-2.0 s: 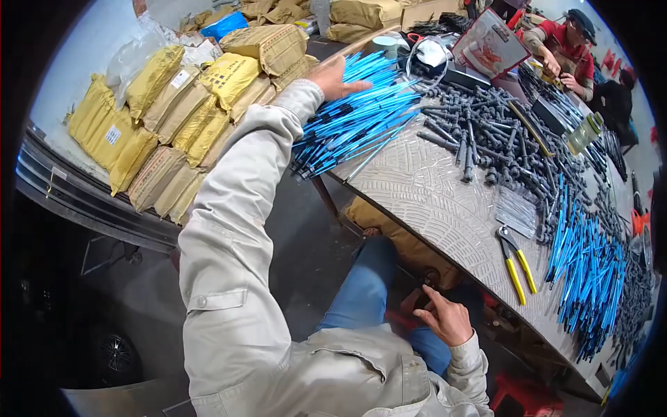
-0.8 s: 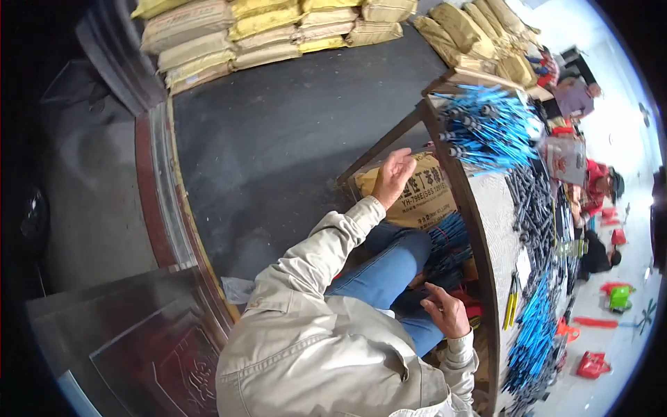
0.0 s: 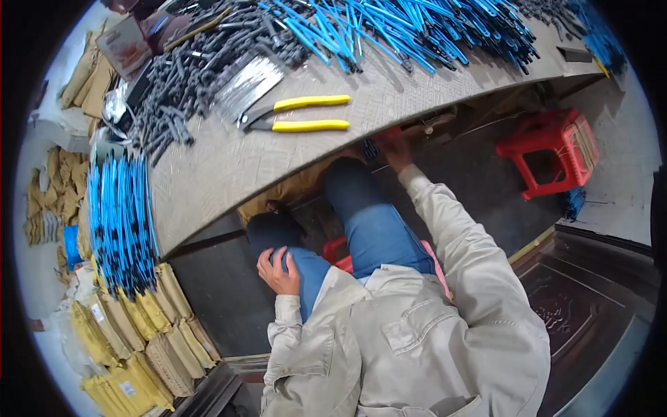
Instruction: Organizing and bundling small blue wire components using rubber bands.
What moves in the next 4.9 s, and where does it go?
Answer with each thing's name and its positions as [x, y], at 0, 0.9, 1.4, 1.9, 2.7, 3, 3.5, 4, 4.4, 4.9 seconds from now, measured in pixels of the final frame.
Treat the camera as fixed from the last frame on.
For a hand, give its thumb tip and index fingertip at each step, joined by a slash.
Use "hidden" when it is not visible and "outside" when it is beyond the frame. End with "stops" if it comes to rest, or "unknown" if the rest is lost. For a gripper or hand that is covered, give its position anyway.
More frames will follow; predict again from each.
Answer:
red plastic tying strip: hidden hidden hidden hidden [379, 202] [362, 233] [235, 261] [199, 323] [112, 276] [113, 248]
left hand: [289, 257]/[285, 249] [295, 261]/[290, 257] [291, 264]/[286, 260] [298, 255]/[294, 250] [344, 250]/[344, 231] [362, 257]/[367, 245] [246, 331]/[257, 323] [207, 337]/[201, 327] [145, 294]/[138, 280] [158, 278]/[149, 260]
right hand: [379, 144]/[378, 141] [389, 172]/[376, 166] [393, 155]/[392, 150] [429, 150]/[422, 147] [394, 236]/[394, 236] [381, 258]/[382, 264] [272, 269]/[257, 273] [173, 298]/[180, 312] [69, 257]/[74, 256] [104, 221]/[107, 223]

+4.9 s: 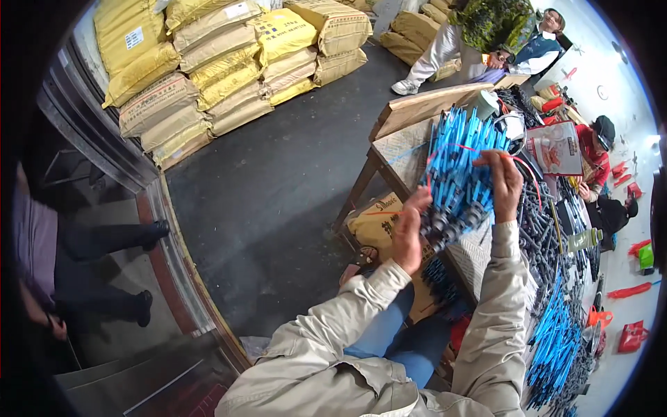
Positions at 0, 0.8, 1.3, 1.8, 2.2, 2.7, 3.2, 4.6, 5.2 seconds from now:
bundle of blue rods with black and gray ends: [461, 175] [479, 184] [467, 184] [436, 226] [430, 228] [422, 238] [528, 162] [341, 383] [338, 367]
red plastic tying strip: [453, 148] [480, 156] [481, 160] [427, 236] [415, 260] [419, 305] [522, 218] [412, 330] [389, 310]
left hand: [413, 210]/[432, 200] [423, 116]/[429, 125] [441, 149]/[440, 155] [378, 192]/[390, 195] [385, 208]/[397, 203] [387, 243]/[389, 222] [484, 126]/[489, 115] [394, 327]/[394, 338] [394, 320]/[394, 335]
right hand: [492, 159]/[482, 153] [551, 201]/[541, 194] [492, 201]/[485, 208] [470, 247]/[459, 254] [471, 248]/[466, 250] [477, 260]/[467, 259] [557, 188]/[546, 183] [410, 343]/[406, 338] [421, 311]/[416, 311]

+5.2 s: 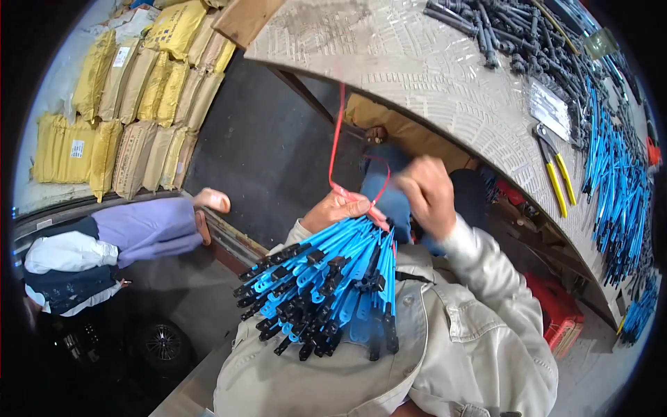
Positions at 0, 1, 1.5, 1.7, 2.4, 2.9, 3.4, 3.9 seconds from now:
bundle of blue rods with black and gray ends: [328, 281] [335, 256] [341, 258] [338, 257] [352, 254] [349, 260] [351, 242] [331, 205]
red plastic tying strip: [356, 200] [412, 210] [396, 190] [398, 188] [415, 178] [437, 199] [406, 198] [382, 180]
left hand: [368, 209]/[380, 225] [373, 200]/[383, 217] [372, 198]/[378, 213] [367, 198]/[373, 212] [346, 160]/[344, 187] [333, 174]/[328, 201] [320, 178]/[321, 196] [292, 181]/[301, 170]
right hand: [396, 187]/[394, 187] [431, 224]/[416, 222] [400, 190]/[389, 177] [407, 185]/[390, 182] [425, 194]/[408, 206] [446, 218]/[429, 229] [430, 230]/[417, 242] [397, 227]/[387, 238]

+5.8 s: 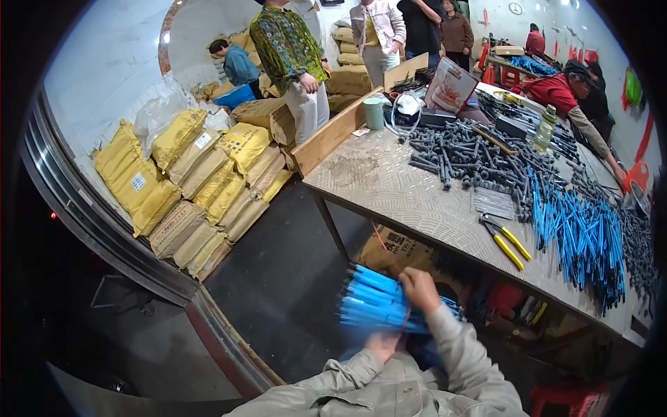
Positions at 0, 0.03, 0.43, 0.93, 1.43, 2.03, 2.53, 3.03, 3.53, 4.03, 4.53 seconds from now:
bundle of blue rods with black and gray ends: [388, 304] [392, 304] [389, 330] [392, 327] [410, 326] [413, 315] [418, 328] [408, 332] [413, 330] [411, 326] [414, 331]
red plastic tying strip: [404, 311] [414, 309] [413, 326] [407, 331] [411, 324] [410, 313] [428, 299] [416, 328] [425, 322] [425, 316] [429, 318]
left hand: [387, 330]/[392, 328] [391, 327]/[397, 324] [413, 361]/[415, 357] [414, 312]/[411, 313] [408, 308]/[403, 311] [414, 281]/[403, 283] [419, 310]/[415, 309] [425, 311]/[421, 316] [431, 304]/[421, 315] [431, 305]/[422, 316] [431, 310]/[424, 320]
right hand: [400, 281]/[401, 284] [406, 274]/[407, 279] [386, 306]/[388, 307] [401, 281]/[401, 286] [426, 289]/[418, 293] [412, 292]/[412, 291] [415, 320]/[414, 317] [419, 311]/[414, 304] [500, 328]/[514, 313] [424, 330]/[424, 334] [426, 325]/[434, 323]

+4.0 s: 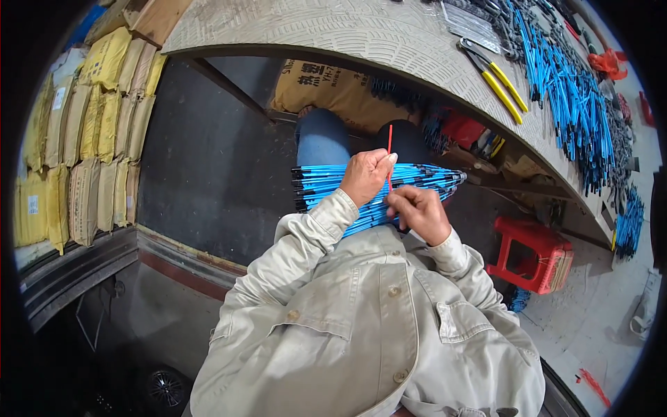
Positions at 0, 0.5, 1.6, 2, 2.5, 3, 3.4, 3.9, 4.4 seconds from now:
bundle of blue rods with black and gray ends: [375, 194] [378, 196] [379, 185] [377, 191] [392, 173] [378, 159] [377, 176] stops
red plastic tying strip: [390, 177] [393, 175] [381, 174] [379, 181] [390, 165] [377, 156] [371, 170] [368, 171] [373, 179]
left hand: [394, 161]/[385, 176] [394, 166]/[387, 178] [376, 143]/[377, 158] [342, 162]/[340, 160] [390, 113]/[397, 116] [367, 88]/[373, 91] [369, 117]/[373, 125] [352, 112]/[350, 119] [379, 171]/[378, 166]
right hand: [395, 198]/[395, 201] [392, 185]/[402, 181] [378, 222]/[378, 227] [363, 218]/[372, 219] [369, 204]/[374, 209] [370, 197]/[376, 203] [355, 214]/[362, 218] stops

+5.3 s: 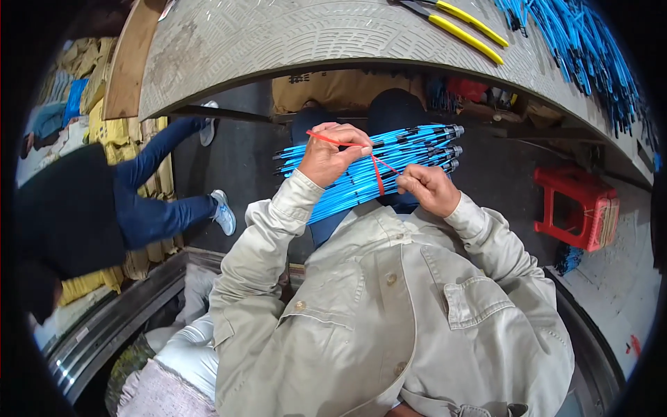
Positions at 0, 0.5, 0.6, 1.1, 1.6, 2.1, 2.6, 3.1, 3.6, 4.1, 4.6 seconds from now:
red plastic tying strip: [376, 167] [381, 169] [383, 169] [385, 166] [377, 147] [376, 137] [376, 144] [378, 154] [378, 162] [374, 160] [375, 166]
left hand: [371, 153]/[370, 151] [382, 158]/[382, 158] [380, 157]/[381, 155] [385, 144]/[385, 141] [380, 143]/[372, 145] [373, 139]/[362, 127] [372, 151]/[358, 130] [370, 151]/[370, 132] [363, 152]/[384, 136] [361, 153]/[377, 142] [364, 150]/[368, 145]
right hand: [402, 182]/[406, 191] [407, 181]/[410, 190] [420, 169]/[422, 182] [323, 97]/[331, 83] [388, 147]/[389, 136] [381, 140]/[382, 137] [383, 143]/[384, 140] [384, 145]/[388, 143] [382, 146]/[386, 146] stops

